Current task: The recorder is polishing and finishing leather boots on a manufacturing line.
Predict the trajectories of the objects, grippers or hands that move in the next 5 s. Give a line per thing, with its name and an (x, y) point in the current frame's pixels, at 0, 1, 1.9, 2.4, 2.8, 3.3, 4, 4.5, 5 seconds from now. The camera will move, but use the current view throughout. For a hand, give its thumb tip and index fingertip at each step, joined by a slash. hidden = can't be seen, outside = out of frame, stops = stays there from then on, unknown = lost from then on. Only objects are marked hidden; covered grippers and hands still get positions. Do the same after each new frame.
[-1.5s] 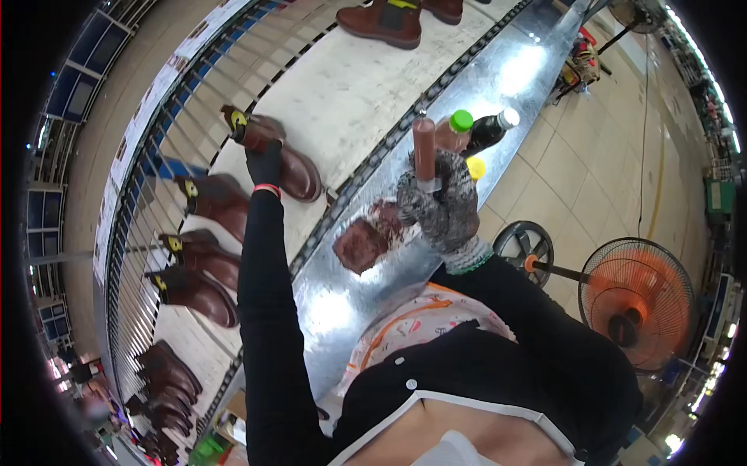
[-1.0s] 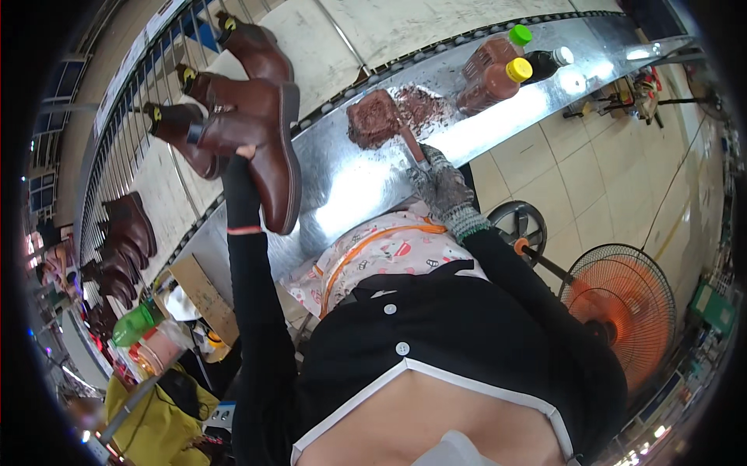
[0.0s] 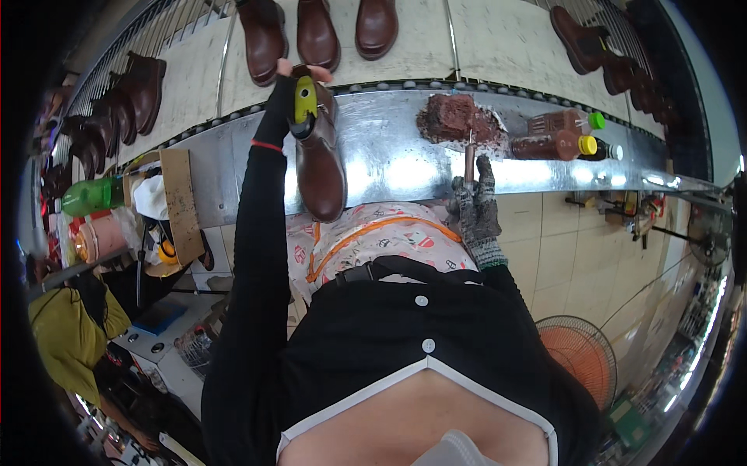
brown leather ankle boot: (317, 151) (328, 145) (328, 143) (305, 137) (294, 137) (286, 139) (279, 144) stops
syringe of brown polish: (470, 165) (410, 127) (398, 125) (351, 130) (344, 141) (346, 156) (459, 159) (358, 158) (336, 158)
left hand: (286, 58)/(326, 76) (232, 110)/(298, 148) (229, 104)/(293, 143) (200, 101)/(257, 122) (194, 109)/(245, 122) (187, 118)/(229, 127) (187, 131)/(217, 137) stops
right hand: (460, 188)/(478, 163) (451, 178)/(411, 145) (443, 192)/(407, 140) (380, 180)/(362, 142) (373, 191)/(351, 154) (372, 179)/(358, 163) (462, 186)/(467, 162) (385, 196)/(363, 164) (367, 189)/(343, 165)

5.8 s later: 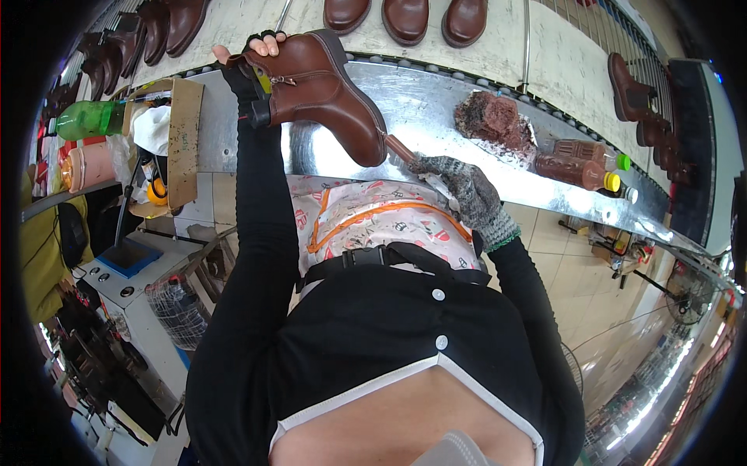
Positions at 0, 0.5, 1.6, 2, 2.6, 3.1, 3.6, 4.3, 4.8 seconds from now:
brown leather ankle boot: (320, 93) (340, 86) (376, 133) (390, 130) (402, 107) (342, 93) (388, 117) stops
syringe of brown polish: (407, 156) (429, 155) (437, 149) (454, 182) (475, 190) (503, 146) (482, 74) (486, 83) (484, 80)
white cloth: (152, 129) (152, 129) (152, 129) (152, 129) (152, 129) (152, 129) (152, 129) (155, 112) (332, 90)
left hand: (212, 54)/(259, 59) (261, 26)/(281, 19) (352, 165)/(336, 137) (379, 161)/(369, 142) (370, 123)/(373, 115) (355, 146)/(324, 114) (325, 116)/(296, 80) (153, 106)/(144, 108) (349, 105)/(346, 98)
right hand: (439, 178)/(416, 165) (495, 159)/(437, 156) (452, 180)/(442, 158) (478, 213)/(464, 194) (518, 231)/(483, 210) (475, 174)/(485, 150) (440, 105)/(453, 86) (449, 111)/(459, 95) (446, 110)/(454, 95)

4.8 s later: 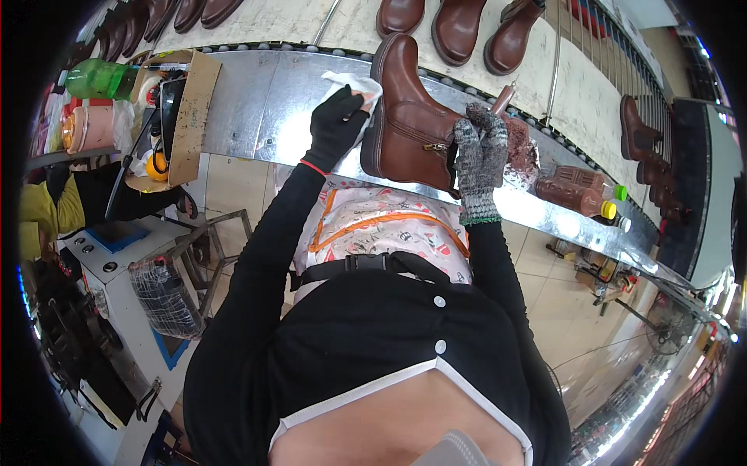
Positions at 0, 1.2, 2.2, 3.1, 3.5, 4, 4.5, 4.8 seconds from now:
brown leather ankle boot: (409, 121) (408, 120) (408, 121) (411, 121) (405, 124) (402, 119) (391, 111) (457, 124)
syringe of brown polish: (502, 101) (502, 102) (503, 103) (500, 102) (504, 106) (496, 119) (445, 105) (532, 98)
white cloth: (355, 89) (351, 95) (171, 87) (165, 108) stops
left hand: (366, 107)/(365, 99) (354, 116)/(359, 102) (180, 97)/(160, 104) (377, 150)/(386, 118) (328, 94)/(302, 72) (377, 104)/(346, 67) (353, 99)/(324, 70) (357, 105)/(330, 73)
right hand: (462, 125)/(471, 111) (467, 125)/(474, 111) (465, 127)/(475, 113) (462, 126)/(473, 112) (491, 126)/(479, 114) (440, 149)/(463, 130) (419, 134)/(422, 129) (500, 134)/(506, 122)

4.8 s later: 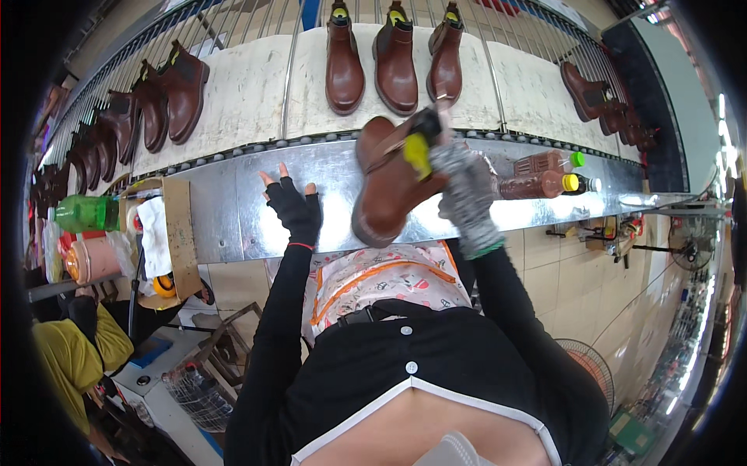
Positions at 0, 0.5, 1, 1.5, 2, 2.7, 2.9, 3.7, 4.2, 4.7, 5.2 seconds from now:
brown leather ankle boot: (391, 177) (499, 78) (500, 84) stops
brown leather ankle boot: (445, 58) (445, 58) (445, 58) (440, 70) (431, 65) (321, 190) (323, 187) (346, 182) (370, 195) stops
syringe of brown polish: (445, 123) (530, 58) (528, 154) (465, 219) (459, 219) (465, 203) (463, 202) (471, 202) (456, 186) (441, 190) (447, 189)
left hand: (313, 184)/(280, 165) (407, 158)/(397, 119) (400, 146)/(383, 125) (455, 48)/(417, 33) (433, 54)/(426, 46) (307, 178)/(293, 158) (273, 126)/(285, 110) (217, 182)/(301, 184) (264, 209)/(344, 215) (265, 222)/(346, 213) (260, 209)/(345, 211)
right hand: (430, 170)/(430, 157) (509, 64)/(516, 71) (515, 168)/(537, 150) (448, 226)/(460, 207) (443, 230)/(460, 204) (446, 213)/(454, 203) (445, 221)/(471, 197) (469, 224)/(472, 212) (484, 243)/(468, 203) (477, 235)/(453, 210) (489, 261)/(462, 203)

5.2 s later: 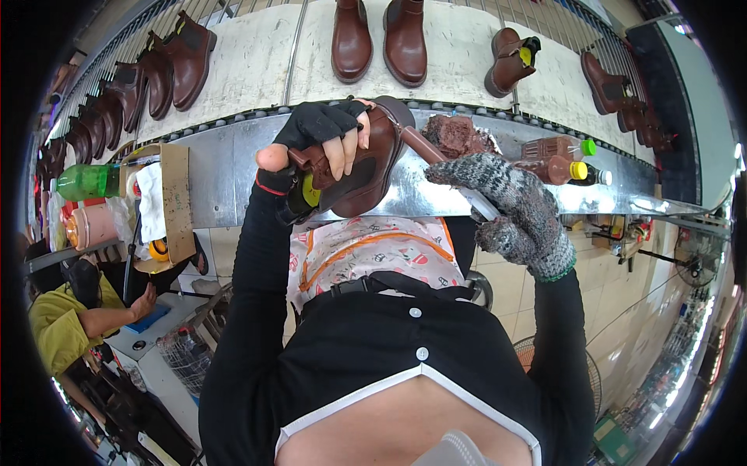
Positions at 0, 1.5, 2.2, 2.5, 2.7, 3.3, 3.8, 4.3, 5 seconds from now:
brown leather ankle boot: (356, 161) (298, 136) (312, 131) (317, 132) (322, 139) (344, 155) (344, 164) (352, 157) (305, 97)
syringe of brown polish: (432, 156) (375, 175) (395, 184) (412, 174) (416, 168) (393, 155) (393, 182) (416, 202) (464, 185)
left hand: (237, 169)/(328, 175) (191, 111)/(238, 100) (244, 83)/(250, 78) (258, 95)/(250, 92) (271, 117)/(250, 115) (318, 189)/(294, 174) (331, 211)/(325, 189) (348, 197)/(347, 176) (282, 115)/(289, 107)
right hand: (471, 237)/(450, 174) (399, 193)/(379, 183) (453, 176)/(401, 183) (469, 168)/(418, 173) (455, 166)/(420, 168) (409, 189)/(396, 166) (413, 192)/(400, 181) (443, 232)/(427, 217) (467, 215)/(461, 199)

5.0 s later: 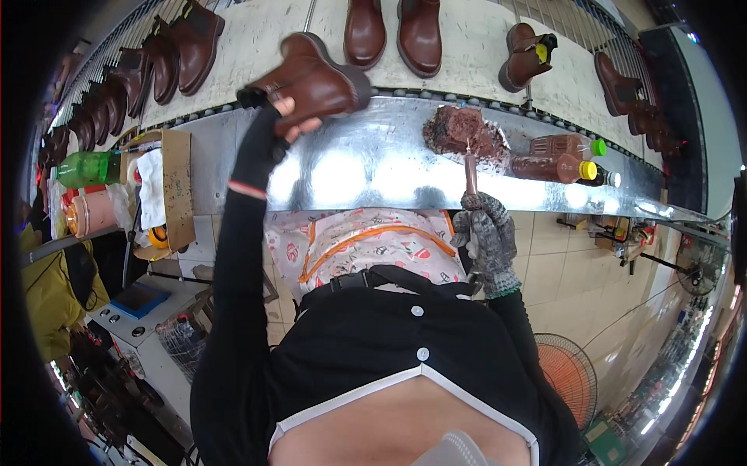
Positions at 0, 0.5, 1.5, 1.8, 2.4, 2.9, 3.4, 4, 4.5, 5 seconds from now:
brown leather ankle boot: (310, 84) (255, 30) (261, 29) stops
brown leather ankle boot: (419, 36) (419, 36) (405, 41) (333, 123) (333, 142) (340, 145) (352, 150) (352, 149) (333, 137) (310, 132)
syringe of brown polish: (472, 178) (463, 177) (446, 178) (453, 174) (470, 175) (466, 173) (434, 146) (425, 143) (392, 139) (359, 152)
left hand: (286, 101)/(294, 93) (254, 25)/(227, 16) (406, 30)/(394, 19) (341, 116)/(316, 97) (354, 52)/(373, 88) (236, 104)/(310, 136) (250, 112)/(326, 145) (250, 113)/(328, 146) (229, 93)/(296, 124) (206, 95)/(259, 107)
right hand: (473, 209)/(468, 193) (443, 191)/(456, 180) (432, 189)/(439, 178) (435, 186)/(443, 175) (458, 197)/(478, 171) (461, 190)/(472, 177) (456, 208)/(443, 168) (451, 208)/(432, 164) (426, 209)/(402, 161) (394, 194)/(368, 167)

